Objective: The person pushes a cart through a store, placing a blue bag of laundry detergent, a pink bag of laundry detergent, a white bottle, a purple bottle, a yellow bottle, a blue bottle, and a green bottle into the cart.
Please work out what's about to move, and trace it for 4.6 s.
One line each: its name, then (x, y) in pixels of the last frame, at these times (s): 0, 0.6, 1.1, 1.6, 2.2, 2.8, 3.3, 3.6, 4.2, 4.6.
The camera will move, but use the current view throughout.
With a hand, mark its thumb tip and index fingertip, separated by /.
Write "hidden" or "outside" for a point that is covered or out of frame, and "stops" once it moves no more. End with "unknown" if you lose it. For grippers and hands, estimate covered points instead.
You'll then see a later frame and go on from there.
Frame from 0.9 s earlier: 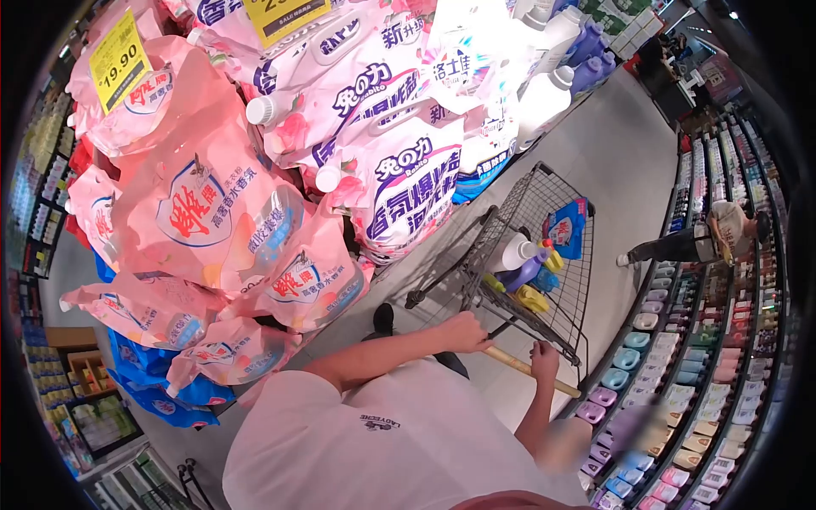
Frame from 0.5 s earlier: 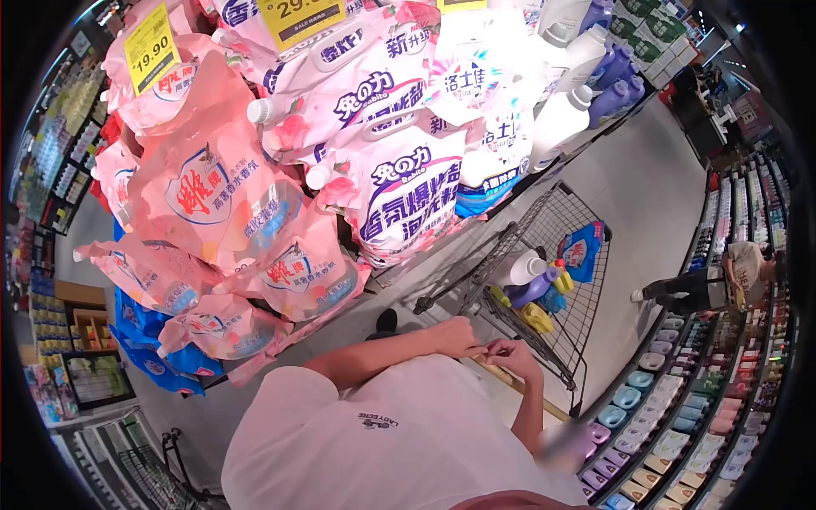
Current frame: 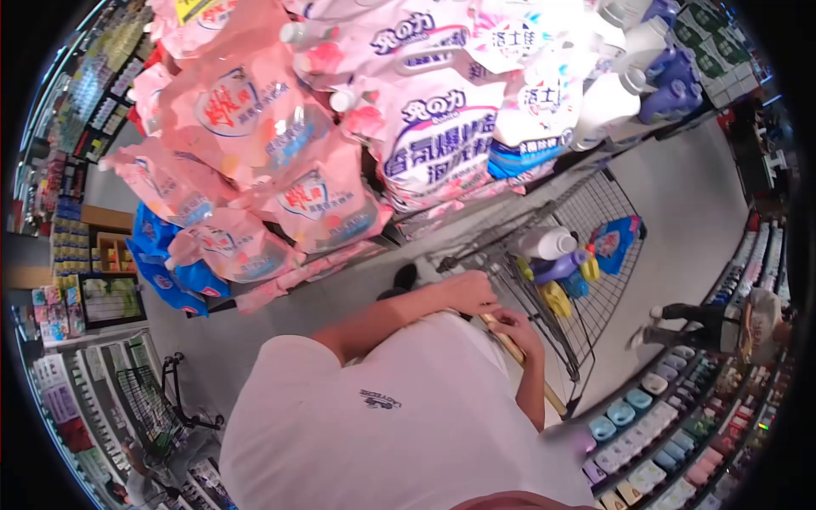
pink laundry detergent bag: (316, 199) (316, 199) (316, 199) (316, 199) (310, 208) (305, 229) (404, 230) (482, 209) (530, 219) (535, 252)
wire shopping cart: (555, 274) (562, 278) (550, 271) (510, 274) stops
left hand: (495, 310)/(482, 304) (491, 310)/(486, 305) (301, 226)/(294, 213) (279, 238)/(279, 231) (342, 257)/(355, 253) (336, 254)/(350, 247) (382, 279)/(388, 260) (432, 284)/(439, 250) (452, 278)/(456, 255) (445, 266)/(429, 232)
right hand: (489, 328)/(489, 319) (489, 330)/(495, 317) (486, 327)/(487, 301) (368, 222)/(357, 202) (299, 184)/(290, 176) (310, 221)/(303, 212) (402, 210)/(401, 203) (561, 171)/(568, 180) (630, 208)/(632, 216) (651, 213)/(645, 215)

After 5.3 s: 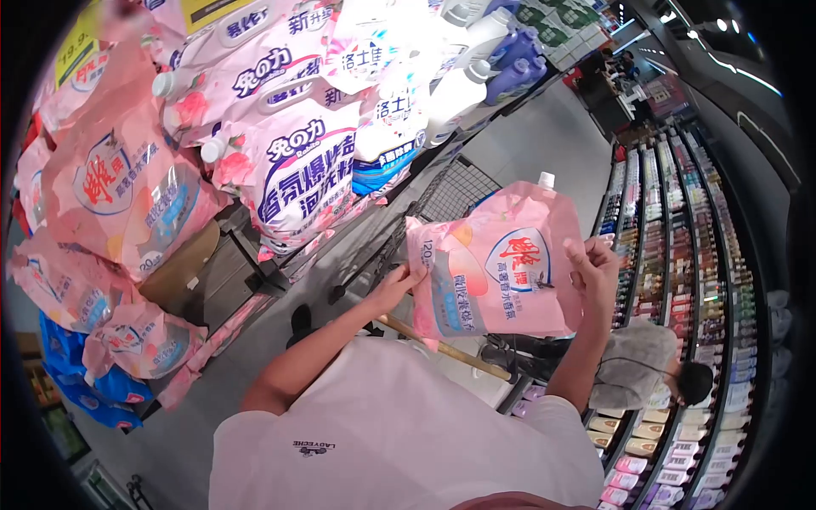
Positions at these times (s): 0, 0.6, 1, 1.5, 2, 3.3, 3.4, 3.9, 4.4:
pink laundry detergent bag: (500, 265) (553, 241) (490, 208) (457, 223) (480, 205) stops
wire shopping cart: (446, 210) (461, 259) (465, 263) (461, 255) (446, 253) (483, 236) (487, 233) (490, 228) (489, 221)
left hand: (421, 270)/(426, 272) (399, 339)/(397, 335) (388, 358)/(386, 352) (389, 359)/(367, 364) (396, 342)/(370, 344) (384, 271)/(399, 259) (388, 265)/(402, 250) (427, 227)/(420, 223) (435, 220)/(426, 216)
right hand: (571, 244)/(579, 262) (586, 217)/(585, 228) (520, 189)/(517, 198) (471, 240)/(472, 235) (458, 283)/(459, 273) (463, 317)/(461, 326) (471, 308)/(471, 313) (476, 298)/(470, 310) (477, 287)/(474, 297)

